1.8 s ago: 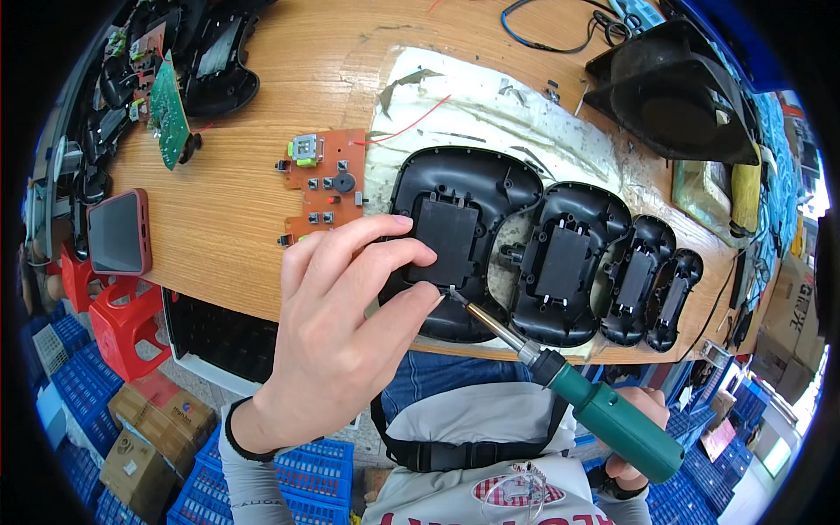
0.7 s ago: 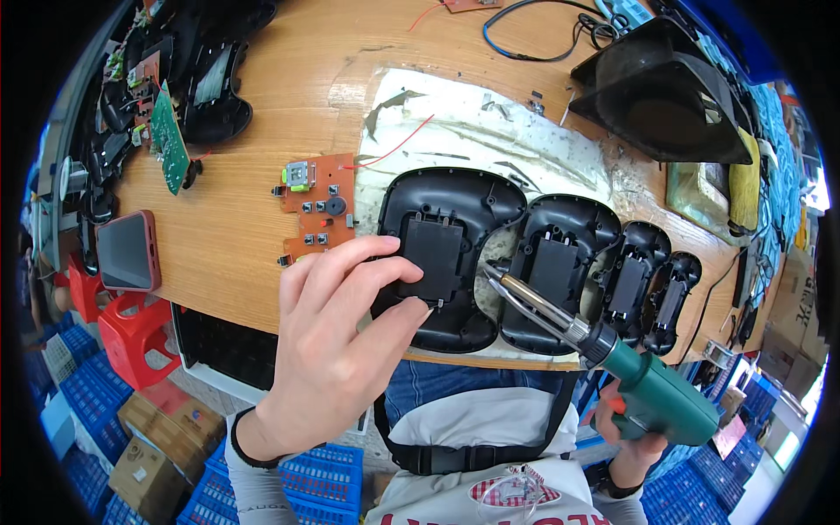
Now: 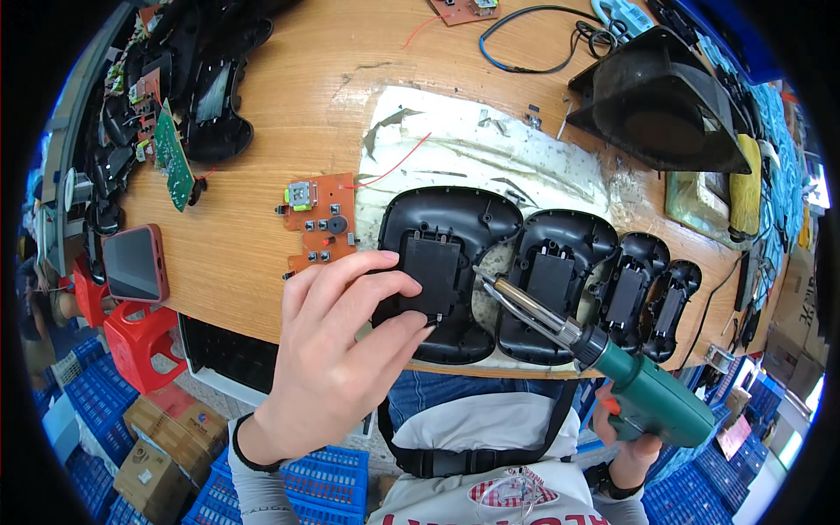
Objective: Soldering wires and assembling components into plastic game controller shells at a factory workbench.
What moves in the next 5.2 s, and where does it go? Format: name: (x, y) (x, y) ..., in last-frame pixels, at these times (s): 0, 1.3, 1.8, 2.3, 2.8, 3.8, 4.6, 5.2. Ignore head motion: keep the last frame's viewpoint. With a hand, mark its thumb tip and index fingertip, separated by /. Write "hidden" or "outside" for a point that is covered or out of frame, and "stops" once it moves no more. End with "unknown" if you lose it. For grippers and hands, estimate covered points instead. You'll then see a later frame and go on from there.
green soldering gun: (646, 390) (642, 382) (614, 374) (614, 368) (617, 373) (645, 380) (687, 372) (697, 377)
orange circuit board with wires: (319, 220) (317, 276) hidden hidden hidden hidden hidden (313, 269)
orange circuit board with wires: (463, 9) (463, 9) (463, 9) (463, 9) (463, 9) (463, 9) (463, 9) outside
left hand: (401, 336)/(406, 324) (355, 230)/(355, 225) (385, 253)/(382, 243) (385, 251)/(383, 241) (385, 251)/(382, 241) (386, 250)/(381, 242) (382, 251)/(377, 243) (403, 3)/outside
right hand: (645, 451)/(602, 401) (620, 434)/(599, 385) (599, 445)/(583, 368) (598, 450)/(576, 364) (591, 452)/(581, 370) (596, 464)/(608, 366) (691, 447)/(631, 371) (702, 424)/(656, 375)

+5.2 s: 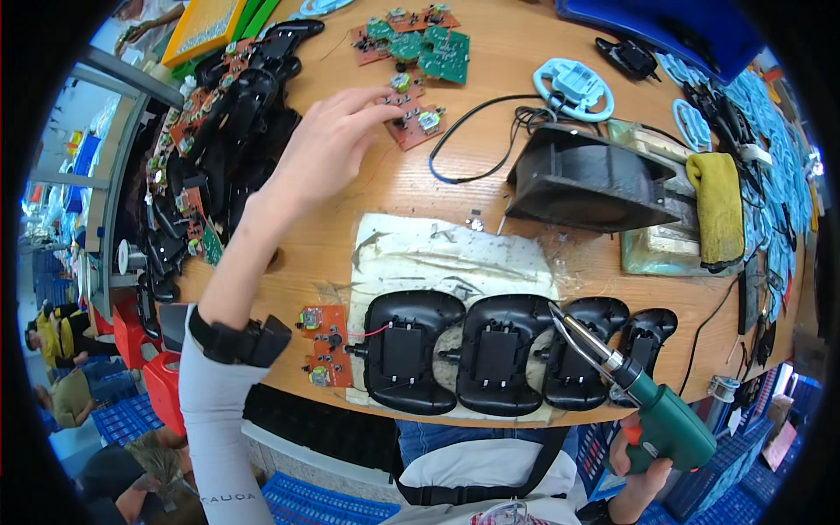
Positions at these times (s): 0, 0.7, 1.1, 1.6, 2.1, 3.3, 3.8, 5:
green soldering gun: (667, 417) (673, 408) (677, 412) (660, 413) (663, 411) (634, 449) (624, 462) (624, 462)
orange circuit board with wires: (411, 115) (380, 169) (313, 184) (532, 430) (478, 406) (407, 342) stops
left hand: (369, 133)/(386, 114) (362, 162)/(360, 129) (309, 183)/(303, 153) (521, 449)/(518, 440) (473, 426)/(469, 418) (470, 408)/(476, 401) (469, 401)/(475, 390) (466, 402)/(474, 388)
right hand: (670, 462)/(629, 419) (660, 458)/(627, 405) (639, 455)/(635, 406) (579, 442)/(616, 397) (569, 431)/(622, 386) (604, 494)/(593, 444) (621, 514)/(609, 460) (621, 513)/(612, 459)

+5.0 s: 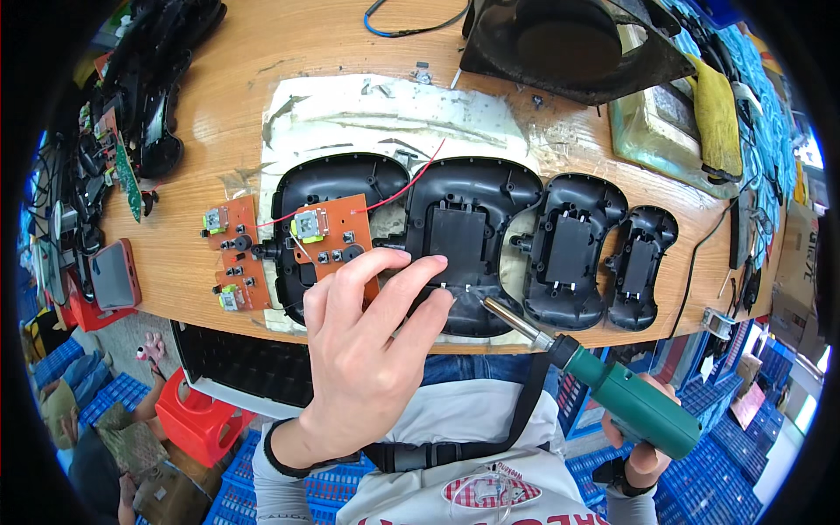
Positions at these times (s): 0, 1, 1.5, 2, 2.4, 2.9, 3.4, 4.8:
green soldering gun: (633, 402) (660, 376) (659, 368) (666, 367) (670, 362) (668, 344) (648, 342) (640, 340)
orange circuit board with wires: (336, 240) (336, 240) (336, 240) (336, 240) (336, 240) (363, 302) hidden hidden
right hand: (641, 471)/(612, 396) (686, 433)/(614, 375) (688, 418)/(612, 388) (694, 420)/(621, 361) (701, 419)/(621, 356) (701, 403)/(611, 346) (671, 412)/(609, 335) (649, 421)/(600, 344)

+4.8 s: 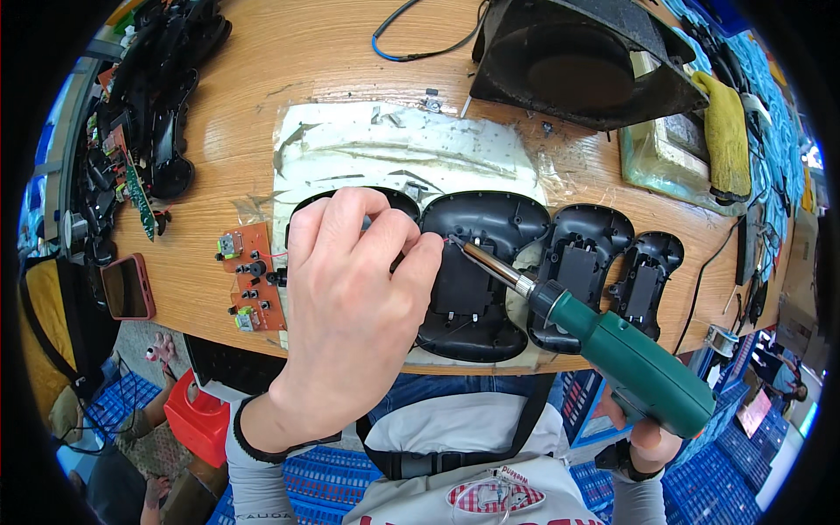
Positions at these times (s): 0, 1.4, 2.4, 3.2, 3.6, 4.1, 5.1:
green soldering gun: (638, 367) (662, 380) (660, 383) (707, 365) (689, 357) (674, 345) (646, 331)
orange circuit board with green back: hidden hidden outside (512, 343) (607, 375) (549, 343) hidden
right hand: (639, 448)/(601, 366) (667, 448)/(621, 381) (650, 424)/(631, 376) (649, 405)/(665, 344) (625, 383)/(663, 331) (620, 378)/(648, 327) (620, 376)/(639, 322)

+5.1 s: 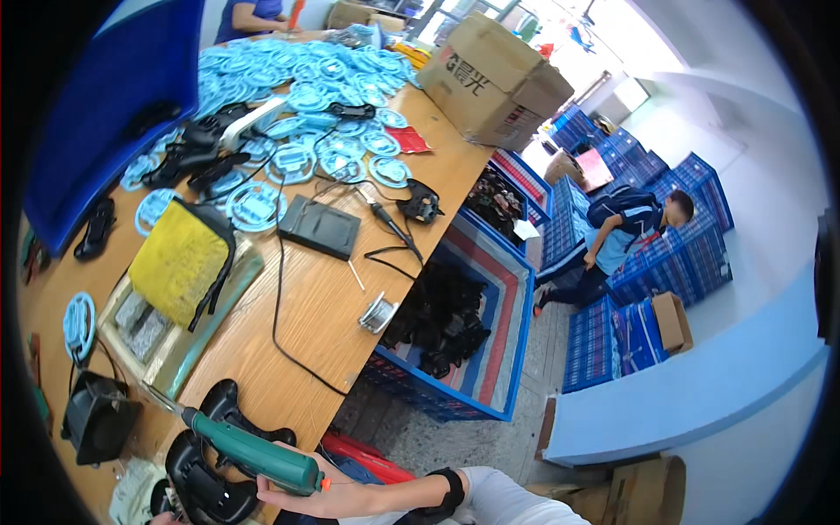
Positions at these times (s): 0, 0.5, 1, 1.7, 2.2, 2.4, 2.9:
green soldering gun: (256, 455) (301, 442) (328, 400) (350, 438) (354, 438) (362, 450) (351, 466)
left hand: (163, 520)/(170, 513) outside/(206, 517) (214, 513)/(208, 507) (233, 515)/(222, 511) stops
right hand: (268, 497)/(250, 455) (301, 491)/(283, 468) (345, 425)/(302, 417) (373, 464)/(344, 462) (377, 463)/(356, 459) (375, 482)/(366, 461) (365, 504)/(357, 470)

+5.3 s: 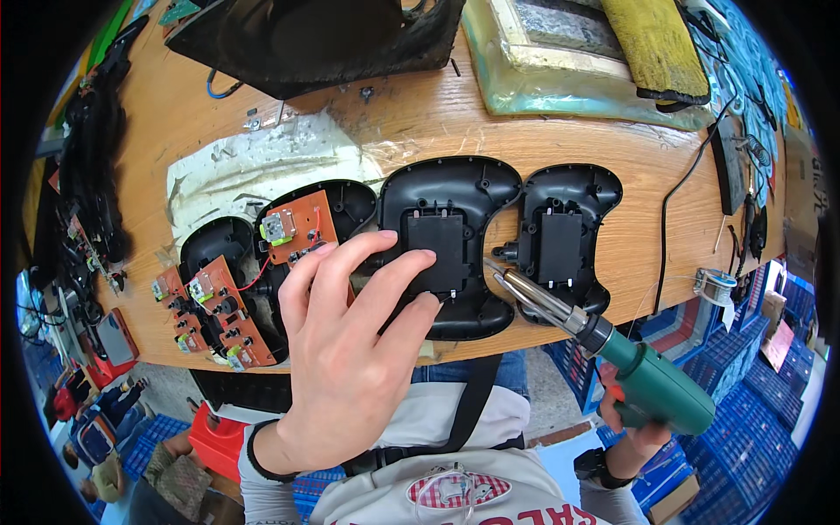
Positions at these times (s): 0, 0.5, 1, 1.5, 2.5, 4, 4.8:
green soldering gun: (654, 381) (654, 378) (655, 372) (650, 365) (643, 352) (632, 356) (622, 354)
orange circuit board with green back: (301, 230) (301, 230) (301, 230) (301, 230) (328, 272) (337, 221) (337, 221)
left hand: (409, 318)/(412, 310) (412, 318)/(414, 309) (283, 293)/(269, 263) (284, 319)/(274, 307) (329, 246)/(325, 224) (383, 241)/(385, 228) (383, 235)/(386, 225)
right hand: (658, 443)/(609, 373) (666, 438)/(615, 367) (667, 435)/(608, 363) (658, 427)/(601, 361) (653, 413)/(583, 351) (622, 412)/(584, 352) (624, 422)/(578, 349)

